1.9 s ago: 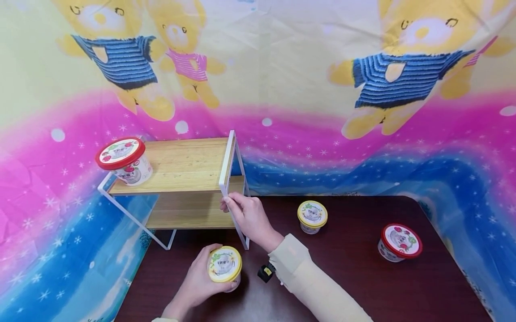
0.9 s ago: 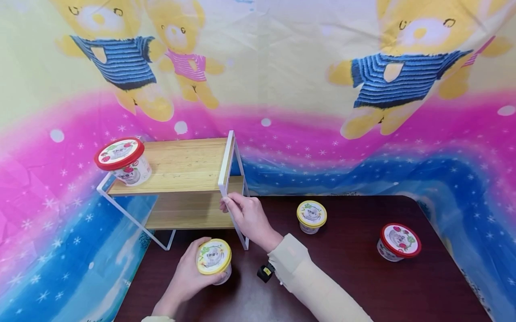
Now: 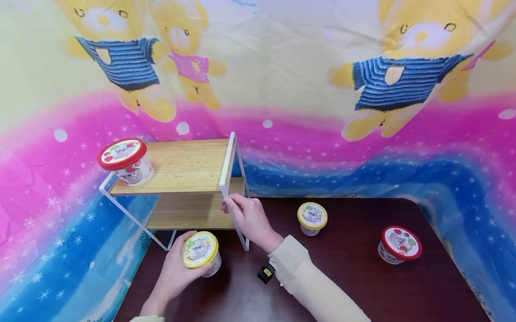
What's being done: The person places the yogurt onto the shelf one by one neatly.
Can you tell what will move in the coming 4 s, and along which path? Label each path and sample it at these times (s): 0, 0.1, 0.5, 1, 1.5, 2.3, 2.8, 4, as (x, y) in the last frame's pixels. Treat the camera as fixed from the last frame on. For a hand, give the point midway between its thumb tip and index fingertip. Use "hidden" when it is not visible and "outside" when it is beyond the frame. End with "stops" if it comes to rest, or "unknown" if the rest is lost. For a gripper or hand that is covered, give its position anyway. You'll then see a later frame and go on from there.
yogurt cup with yellow lid: (202, 252) (199, 250) (197, 249) (193, 247) (186, 244) (172, 231) (165, 225) (160, 212)
left hand: (205, 248) (203, 246) (201, 245) (196, 243) (189, 241) (175, 228) (168, 221) (158, 207)

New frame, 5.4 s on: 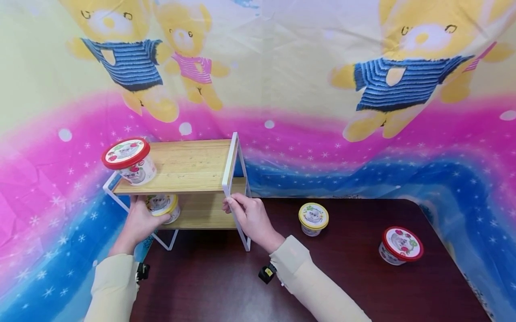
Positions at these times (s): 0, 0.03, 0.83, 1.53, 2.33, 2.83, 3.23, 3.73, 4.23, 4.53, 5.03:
left hand: (161, 197) (161, 197) (162, 197) (163, 197) (162, 196) (161, 195) (160, 196) (160, 206) (156, 209) (149, 208) (124, 201)

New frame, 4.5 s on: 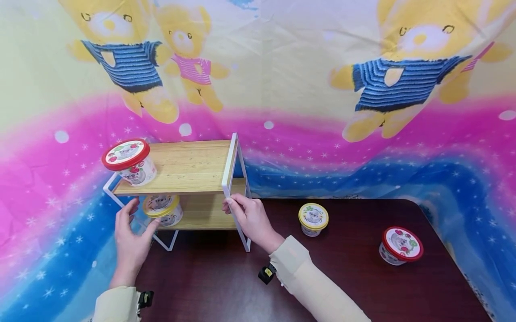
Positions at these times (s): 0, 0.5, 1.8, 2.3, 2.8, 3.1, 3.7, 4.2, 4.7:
left hand: (149, 208) (124, 202) (115, 188) (118, 190) stops

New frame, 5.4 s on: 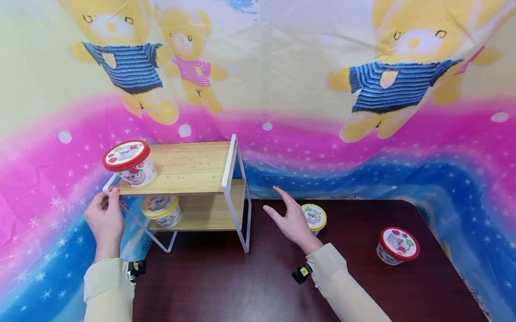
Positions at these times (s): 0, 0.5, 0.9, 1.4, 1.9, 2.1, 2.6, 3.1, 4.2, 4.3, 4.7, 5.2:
right hand: (271, 197) (285, 198) (297, 199) (309, 202) (312, 210) (313, 212) (315, 215) (315, 216) (314, 218) (314, 218) (312, 216) (309, 214)

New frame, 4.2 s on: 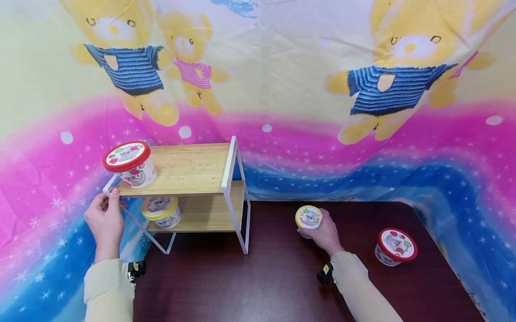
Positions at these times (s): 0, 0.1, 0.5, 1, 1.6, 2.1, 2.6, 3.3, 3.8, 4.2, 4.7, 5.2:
yogurt cup with yellow lid: (309, 220) (308, 219) (306, 218) (304, 216) (302, 214) (299, 215) (295, 215) (292, 214) stops
right hand: (313, 219) (313, 219) (311, 217) (308, 215) (304, 213) (302, 213) (298, 213) (295, 213) (293, 213) stops

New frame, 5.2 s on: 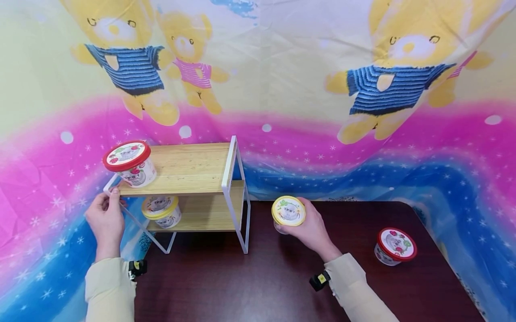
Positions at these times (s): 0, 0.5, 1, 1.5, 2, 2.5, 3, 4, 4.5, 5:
yogurt cup with yellow lid: (288, 213) (287, 213) (285, 213) (282, 214) (278, 215) (275, 217) (272, 220) (261, 230) (255, 233) (248, 237)
right hand: (290, 212) (288, 212) (287, 213) (283, 214) (280, 215) (276, 218) (273, 221) (262, 232) (256, 235) (249, 239)

